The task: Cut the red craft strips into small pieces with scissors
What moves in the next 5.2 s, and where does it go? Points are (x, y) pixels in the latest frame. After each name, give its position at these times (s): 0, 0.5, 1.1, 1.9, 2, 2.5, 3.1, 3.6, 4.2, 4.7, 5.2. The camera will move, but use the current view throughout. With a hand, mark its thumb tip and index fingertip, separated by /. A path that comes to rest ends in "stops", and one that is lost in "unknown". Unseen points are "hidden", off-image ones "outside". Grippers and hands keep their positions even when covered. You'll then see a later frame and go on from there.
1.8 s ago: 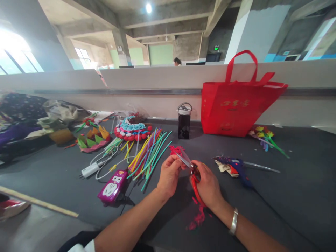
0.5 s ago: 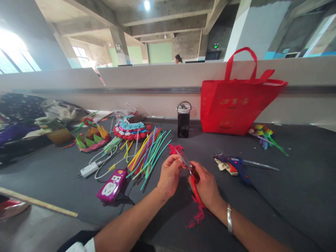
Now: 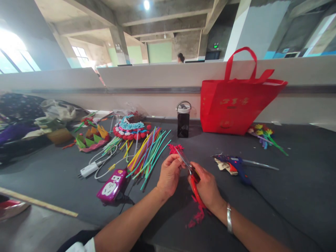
scissors with red and yellow handles: (191, 173) (191, 172) (191, 173) (203, 163) (201, 164) (207, 162) (197, 167) (196, 166) (206, 163) (206, 163) (200, 165)
short red craft strip: (181, 160) (182, 160) (182, 160) (178, 157) (181, 157) (190, 159) (185, 153) (184, 153) (194, 165) (194, 166) (186, 154)
left hand: (182, 159)/(181, 159) (185, 160)/(183, 161) (184, 161)/(182, 161) (180, 158)/(180, 158) (183, 159)/(182, 158) (193, 162)/(189, 161) (186, 153)/(182, 151) (185, 153)/(183, 153) (192, 166)/(194, 166) (194, 165)/(194, 167) (187, 157)/(186, 157)
right hand: (192, 175)/(188, 164) (191, 175)/(188, 163) (192, 174)/(188, 164) (199, 163)/(196, 157) (197, 163)/(196, 157) (199, 161)/(201, 152) (197, 168)/(194, 156) (197, 168)/(194, 157) (198, 163)/(199, 154) (198, 163)/(198, 155) (197, 165)/(197, 155)

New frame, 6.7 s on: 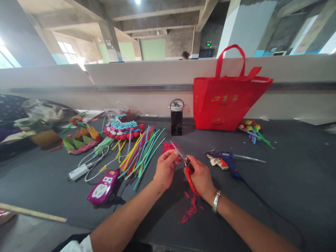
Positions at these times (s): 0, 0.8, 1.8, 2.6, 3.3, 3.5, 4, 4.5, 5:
scissors with red and yellow handles: (187, 165) (187, 165) (201, 155) stops
left hand: (178, 153)/(179, 154) (177, 152)/(177, 156) (173, 151)/(174, 149) (194, 178)/(197, 178) (180, 164)/(181, 162) (181, 158)/(184, 158) (202, 191)/(205, 195) (187, 199)/(187, 200) (185, 163)/(184, 162)
right hand: (188, 168)/(184, 158) (189, 167)/(184, 157) (196, 155)/(196, 151) (197, 154)/(196, 149) (197, 154)/(196, 149) (195, 154)/(195, 149) (197, 153)/(195, 149) (196, 154)/(195, 149) (195, 154)/(192, 151)

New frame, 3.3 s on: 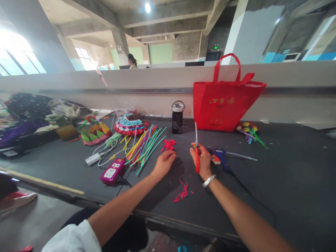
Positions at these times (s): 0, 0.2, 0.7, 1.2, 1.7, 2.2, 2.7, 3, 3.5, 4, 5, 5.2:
scissors with red and yellow handles: (197, 148) (195, 149) (197, 148) (196, 148) (194, 148) (190, 152) (198, 147) (191, 152) (197, 148) (198, 148) (194, 150) (191, 152)
short red craft strip: hidden hidden hidden hidden (180, 154) (182, 153) (183, 153) (182, 154) (184, 157) (183, 156) (182, 153) (176, 145)
left hand: (177, 157)/(178, 156) (178, 152)/(181, 152) (193, 177)/(195, 182) (181, 185)/(180, 186) (181, 154)/(179, 154) (183, 155)/(180, 153) (183, 154)/(182, 150) (183, 153)/(182, 149) (184, 157)/(185, 151) (190, 178)/(195, 175) (184, 155)/(182, 156) (177, 146)/(176, 147)
right hand: (192, 149)/(192, 145) (191, 149)/(191, 145) (192, 148)/(192, 145) (191, 149)/(191, 145) (189, 148)/(187, 146) (183, 153)/(181, 154) (189, 147)/(189, 150) (185, 152)/(184, 157) (189, 148)/(188, 151) (191, 147)/(189, 149) (187, 150)/(184, 153) (189, 153)/(187, 149)

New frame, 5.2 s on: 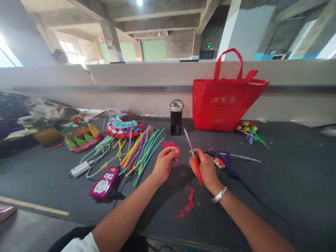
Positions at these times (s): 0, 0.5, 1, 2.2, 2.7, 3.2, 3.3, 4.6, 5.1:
scissors with red and yellow handles: (194, 157) (187, 161) (187, 161) (196, 156) (197, 156) (198, 155) (197, 155) (186, 161) (187, 161)
short red craft strip: (178, 150) (173, 150) (174, 150) (181, 152) (186, 159) (186, 160) (186, 160) (177, 151) (178, 152)
left hand: (179, 152)/(178, 152) (177, 150)/(176, 151) (178, 151)/(177, 153) (181, 155)/(180, 157) (186, 161)/(185, 164) (187, 162)/(187, 163) (188, 163)/(187, 164) (179, 152)/(177, 152) (180, 153)/(179, 154)
right hand: (192, 158)/(190, 153) (190, 163)/(185, 152) (190, 163)/(186, 153) (190, 157)/(189, 151) (190, 158)/(189, 150) (190, 157)/(190, 149) (190, 157)/(189, 149) (188, 165)/(185, 154) (188, 165)/(185, 155)

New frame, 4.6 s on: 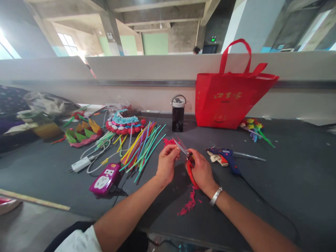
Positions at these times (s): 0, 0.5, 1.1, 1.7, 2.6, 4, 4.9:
scissors with red and yellow handles: (188, 158) (188, 158) (188, 159) (199, 155) (202, 153) (187, 162) (186, 162)
short red craft strip: (178, 148) (179, 149) (179, 149) (183, 149) (189, 157) (179, 150) (179, 150)
left hand: (181, 149)/(179, 149) (182, 150)/(181, 151) (181, 150)/(181, 150) (183, 152)/(182, 155) (190, 159)/(189, 160) (181, 149)/(178, 150) (181, 149)/(179, 149)
right hand: (190, 162)/(187, 152) (190, 162)/(187, 152) (190, 162)/(186, 153) (191, 155)/(192, 147) (192, 154)/(193, 147) (187, 163)/(185, 153) (187, 162)/(185, 153)

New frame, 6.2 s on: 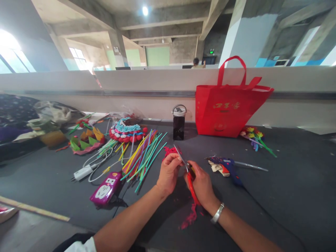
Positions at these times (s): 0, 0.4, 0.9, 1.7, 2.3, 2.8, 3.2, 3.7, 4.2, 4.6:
scissors with red and yellow handles: (187, 172) (189, 171) (194, 168) (196, 169) (197, 170) (199, 167) (200, 164) (196, 166) stops
short red craft strip: (180, 157) (181, 158) (179, 156) (171, 154) hidden hidden hidden hidden hidden hidden
left hand: (182, 158)/(181, 159) (183, 160)/(181, 161) (181, 159)/(179, 163) (173, 155)/(173, 151) (193, 176)/(195, 170) (182, 186)/(180, 173) (181, 175)/(183, 170) (166, 167)/(170, 165) (166, 168)/(168, 170) (166, 155)/(166, 155)

